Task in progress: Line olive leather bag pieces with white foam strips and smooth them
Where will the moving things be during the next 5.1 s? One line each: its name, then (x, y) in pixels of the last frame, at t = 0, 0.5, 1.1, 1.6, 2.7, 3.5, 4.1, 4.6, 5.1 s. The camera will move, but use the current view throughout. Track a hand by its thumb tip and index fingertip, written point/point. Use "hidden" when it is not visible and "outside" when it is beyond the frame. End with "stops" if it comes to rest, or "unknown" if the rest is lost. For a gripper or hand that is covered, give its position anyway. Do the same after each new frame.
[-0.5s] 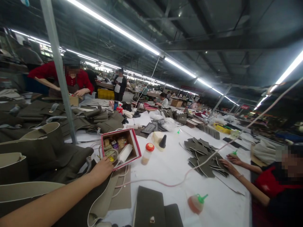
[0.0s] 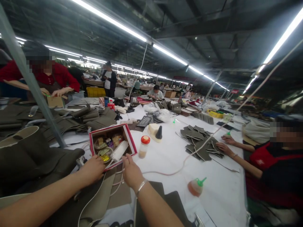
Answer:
roll of clear tape with green-printed core: (105, 156) (106, 155) (123, 167) (168, 209) outside outside outside outside outside
left hand: (105, 172)/(103, 170) (115, 149)/(112, 148) (124, 168)/(122, 153) (172, 222)/(157, 181) outside outside outside outside outside
right hand: (126, 171)/(123, 157) (122, 171)/(119, 163) (135, 175)/(137, 161) outside/(176, 202) outside outside outside outside outside

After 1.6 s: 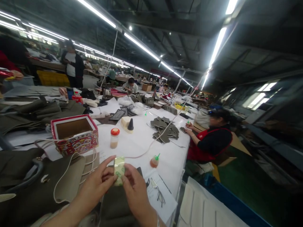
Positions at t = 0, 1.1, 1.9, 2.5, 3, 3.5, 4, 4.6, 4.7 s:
roll of clear tape with green-printed core: (119, 171) (144, 203) (144, 211) (139, 214) (141, 215) (135, 217) (134, 217) (131, 224) (130, 224)
left hand: (118, 175)/(114, 158) (136, 216)/(138, 214) (140, 226)/(144, 219) (139, 213)/(139, 221) (141, 226)/(144, 221) (136, 217)/(138, 213) (136, 211)/(135, 218) (136, 209)/(135, 219) (137, 208)/(134, 219)
right hand: (124, 179)/(124, 166) (156, 192)/(155, 192) (155, 196)/(154, 190) (148, 202)/(148, 193) (151, 198)/(149, 194) (145, 224)/(139, 212) (145, 217)/(141, 213) (145, 226)/(138, 215) (143, 226)/(138, 217)

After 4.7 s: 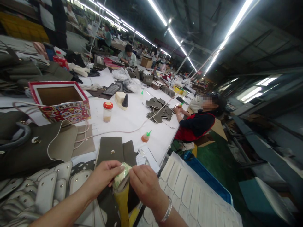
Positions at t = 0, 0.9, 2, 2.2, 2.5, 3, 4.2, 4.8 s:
roll of clear tape with green-printed core: (121, 176) (122, 174) (120, 174) (119, 174) (118, 172) (116, 169) (121, 165) (118, 167)
left hand: (128, 166)/(124, 173) (122, 175)/(123, 176) (126, 171)/(126, 169) (124, 169)/(124, 168) (123, 166)/(124, 167) (118, 172)/(122, 172) (114, 171)/(122, 158) (121, 164)/(125, 163)
right hand: (132, 178)/(128, 172) (131, 176)/(129, 178) (129, 171)/(127, 168) (128, 173)/(126, 172) (127, 172)/(126, 173) (123, 170)/(124, 172) (133, 157)/(131, 160) (130, 161)/(128, 162)

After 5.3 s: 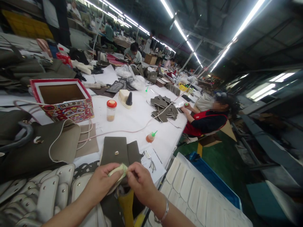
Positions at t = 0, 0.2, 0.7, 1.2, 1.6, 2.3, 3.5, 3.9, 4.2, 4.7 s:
roll of clear tape with green-printed core: (117, 177) (116, 176) (117, 174) (115, 178) (109, 179) (115, 178) (111, 168) (116, 169) (117, 175) (116, 167)
left hand: (124, 169)/(124, 174) (123, 167)/(123, 175) (122, 170)/(126, 167) (122, 166)/(120, 177) (120, 166)/(124, 168) (123, 173)/(122, 176) (111, 188)/(115, 189) (117, 176)/(119, 177) (120, 173)/(122, 174) (123, 166)/(121, 172)
right hand: (129, 173)/(128, 176) (127, 173)/(126, 177) (127, 175)/(128, 174) (127, 173)/(129, 177) (138, 159)/(138, 163) (129, 176)/(128, 178) (128, 164)/(129, 168) (130, 167)/(129, 170) (130, 170)/(129, 172) (125, 169)/(128, 166)

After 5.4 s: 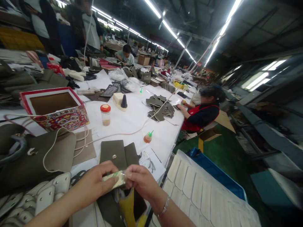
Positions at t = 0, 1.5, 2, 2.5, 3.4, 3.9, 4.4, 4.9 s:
roll of clear tape with green-printed core: (114, 180) (114, 183) (111, 188) (109, 189) (102, 188) (102, 195) (103, 200) (101, 198)
left hand: (117, 177)/(118, 178) (119, 173)/(120, 180) (119, 174)/(117, 183) (118, 173)/(118, 181) (121, 176)/(117, 181) (120, 182)/(117, 186) (117, 188)/(118, 193) (112, 183)/(114, 188)
right hand: (127, 174)/(128, 178) (122, 172)/(122, 177) (127, 172)/(126, 176) (122, 176)/(123, 174) (127, 175)/(128, 177) (126, 184)/(126, 184) (125, 189)/(125, 192) (119, 185)/(121, 181)

